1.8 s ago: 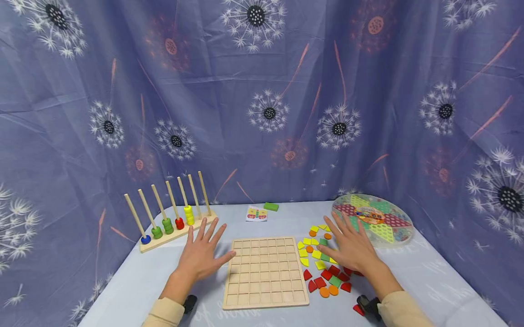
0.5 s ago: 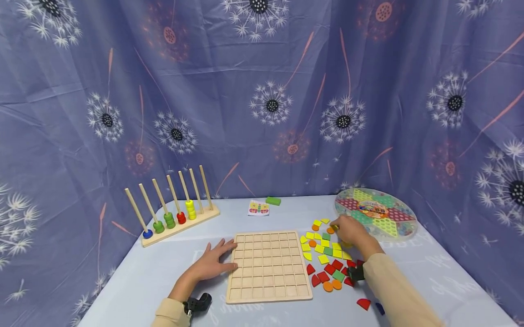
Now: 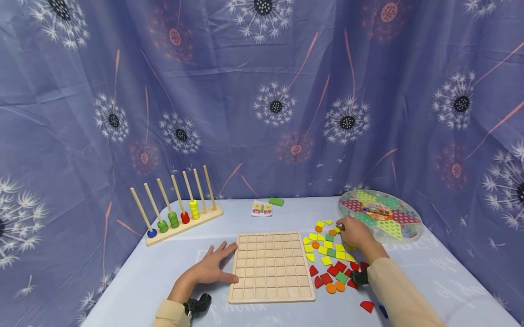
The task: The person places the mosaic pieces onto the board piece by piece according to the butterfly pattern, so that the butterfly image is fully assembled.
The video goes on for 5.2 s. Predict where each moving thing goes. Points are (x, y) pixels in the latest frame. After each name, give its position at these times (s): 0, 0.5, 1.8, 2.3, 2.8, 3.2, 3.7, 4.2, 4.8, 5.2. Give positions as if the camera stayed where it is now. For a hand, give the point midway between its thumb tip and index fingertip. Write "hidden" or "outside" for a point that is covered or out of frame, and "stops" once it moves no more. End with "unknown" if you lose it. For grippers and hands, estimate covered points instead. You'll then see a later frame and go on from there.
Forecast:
yellow quarter-circle mosaic piece: (337, 230) (335, 230) (299, 228) (285, 231) (269, 235) (256, 240) (240, 246) stops
left hand: (237, 264) (236, 268) (234, 275) (234, 276) unknown
right hand: (340, 232) (337, 234) (300, 233) (285, 235) (269, 239) (258, 242) (242, 247) (242, 250) (245, 248) (246, 244)

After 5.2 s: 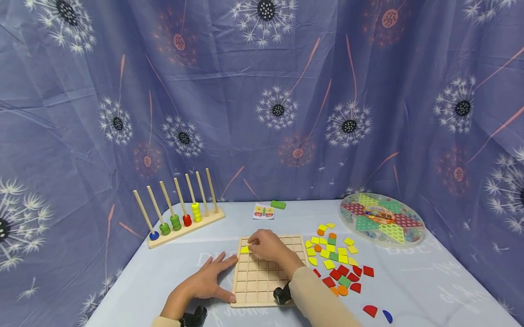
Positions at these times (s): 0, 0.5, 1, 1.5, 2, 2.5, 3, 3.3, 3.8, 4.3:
yellow square mosaic piece: (323, 227) (323, 227) (322, 227) (322, 227) (323, 227) (321, 228) (299, 231) (288, 234) (272, 240) (258, 245)
right hand: (248, 247) (274, 232) (315, 217) (324, 233) (325, 235) (320, 232) (299, 235) (288, 237) (275, 245) (260, 249)

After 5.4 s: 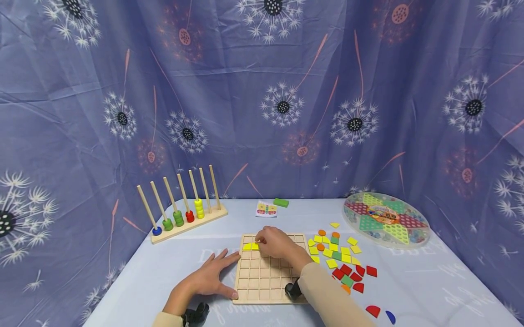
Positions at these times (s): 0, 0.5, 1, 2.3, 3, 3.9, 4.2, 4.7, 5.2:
yellow triangle mosaic piece: (335, 224) (335, 224) hidden (334, 229) (334, 234) (310, 231) (298, 234) (274, 240) (264, 244)
right hand: (257, 246) (285, 231) (321, 225) (336, 233) (338, 237) (309, 234) (298, 239) (278, 246) (263, 249)

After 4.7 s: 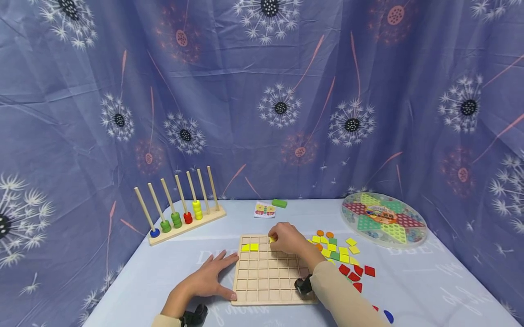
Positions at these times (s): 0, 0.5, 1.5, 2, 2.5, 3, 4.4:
yellow triangle mosaic piece: (272, 241) (263, 245) (260, 247) (266, 246) stops
right hand: (276, 247) (261, 250) (262, 252) (265, 244) (299, 232) (325, 238) (321, 238)

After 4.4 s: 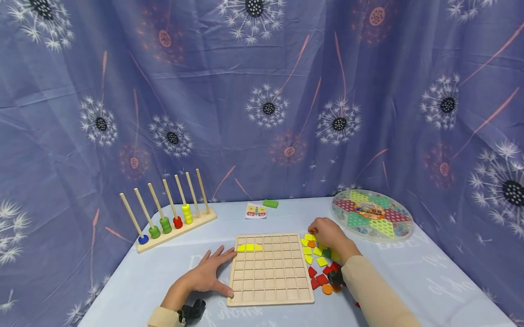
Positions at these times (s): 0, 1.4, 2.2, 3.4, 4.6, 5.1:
orange round mosaic piece: (313, 230) (283, 235) (267, 246) stops
right hand: (313, 237) (277, 241) (265, 251) (304, 234) (316, 242) (316, 241)

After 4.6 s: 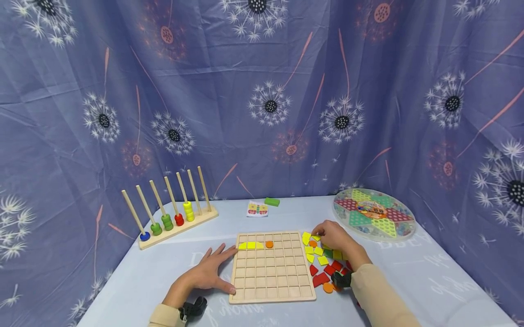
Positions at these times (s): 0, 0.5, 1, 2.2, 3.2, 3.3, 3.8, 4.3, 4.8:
yellow triangle mosaic piece: (315, 238) (316, 236) (300, 237) (277, 245) stops
right hand: (318, 240) (317, 239) (301, 240) (278, 247) (305, 235) (306, 237) stops

